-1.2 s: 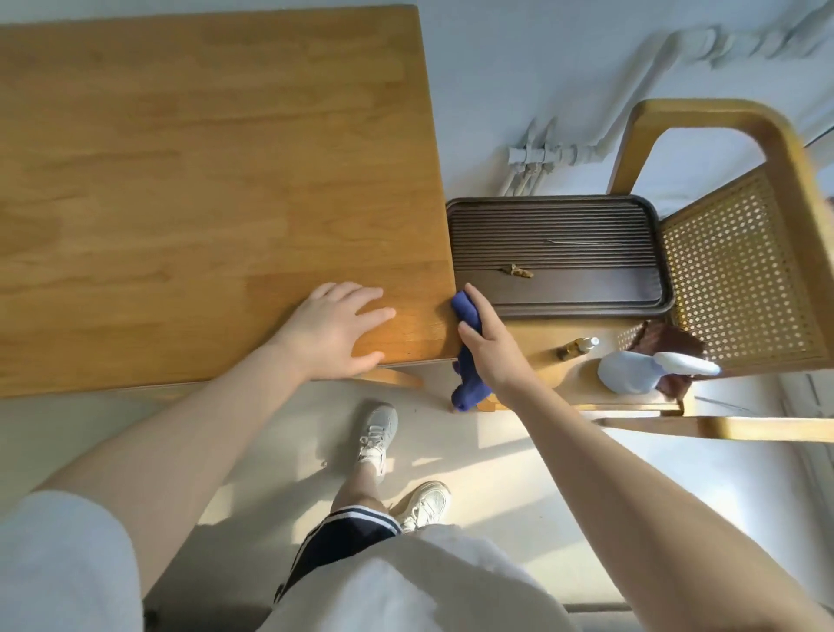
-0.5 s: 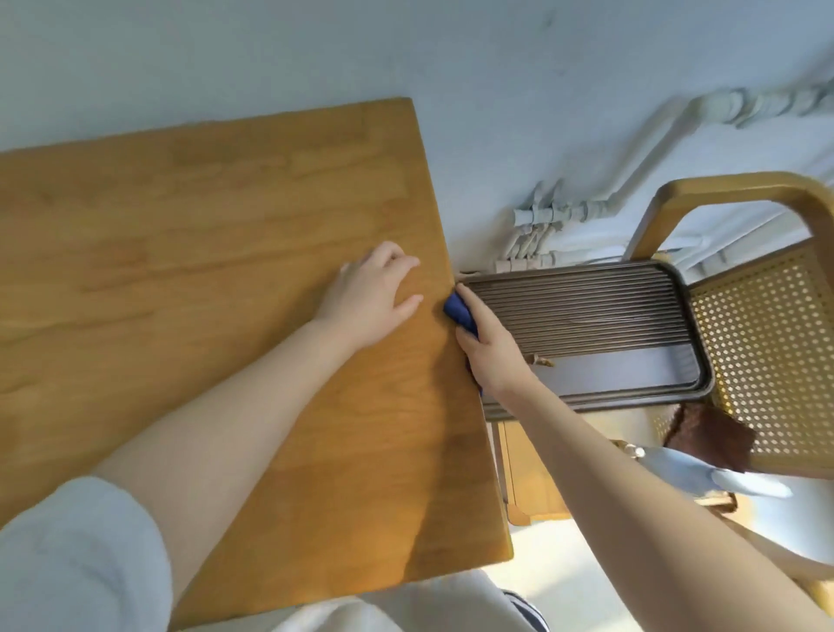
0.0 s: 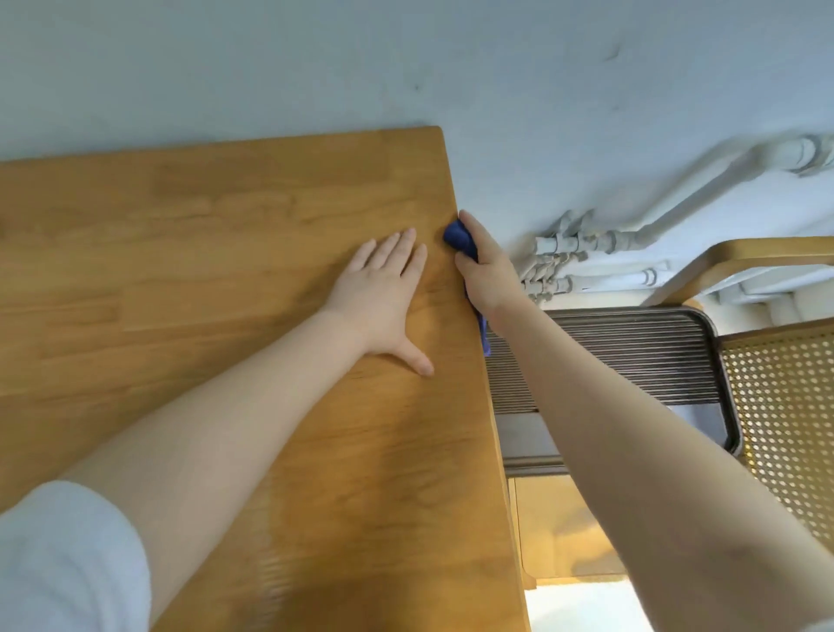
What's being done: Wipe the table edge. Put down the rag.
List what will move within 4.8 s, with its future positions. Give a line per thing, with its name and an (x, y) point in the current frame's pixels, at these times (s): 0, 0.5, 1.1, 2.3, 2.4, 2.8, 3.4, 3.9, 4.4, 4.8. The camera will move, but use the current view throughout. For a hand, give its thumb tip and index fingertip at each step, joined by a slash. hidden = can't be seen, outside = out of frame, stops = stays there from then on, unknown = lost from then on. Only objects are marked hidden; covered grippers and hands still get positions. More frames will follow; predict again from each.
blue rag: (463, 248) (462, 226) (446, 156) (540, 589) (573, 613) outside outside hidden outside outside
left hand: (436, 373)/(422, 235) (441, 373)/(424, 234) (438, 370)/(423, 231) (491, 452)/(501, 387) (524, 513)/(529, 450) outside outside unknown
right hand: (460, 258)/(461, 216) (462, 239)/(456, 198) (449, 172)/(441, 132) (539, 570)/(506, 504) (562, 586)/(534, 524) outside outside unknown

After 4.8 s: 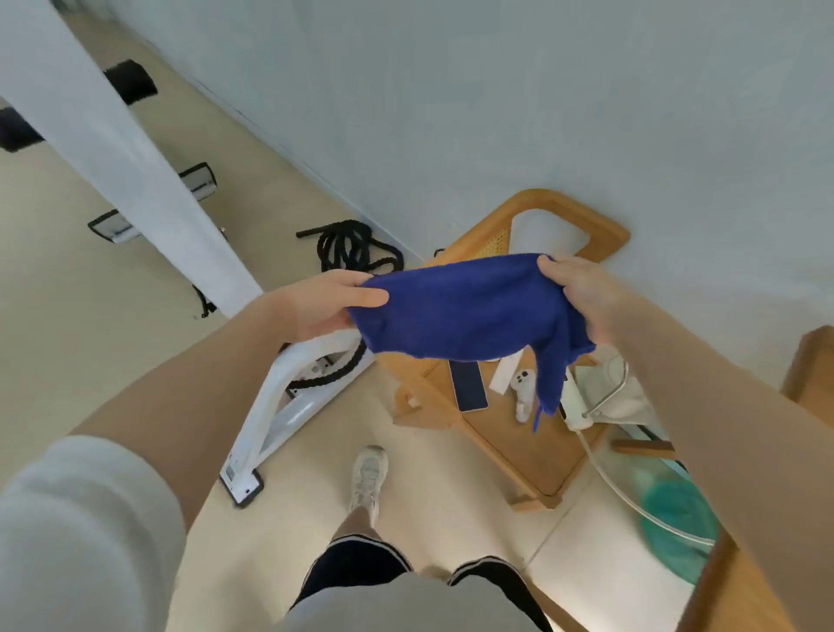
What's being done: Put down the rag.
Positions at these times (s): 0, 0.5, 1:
blue rag: (469, 310) (451, 233) (445, 276)
left hand: (400, 313)/(408, 300) (404, 190)/(406, 190) (406, 247)/(398, 228)
right hand: (536, 256)/(524, 271) (490, 244)/(486, 240) (479, 278)/(490, 278)

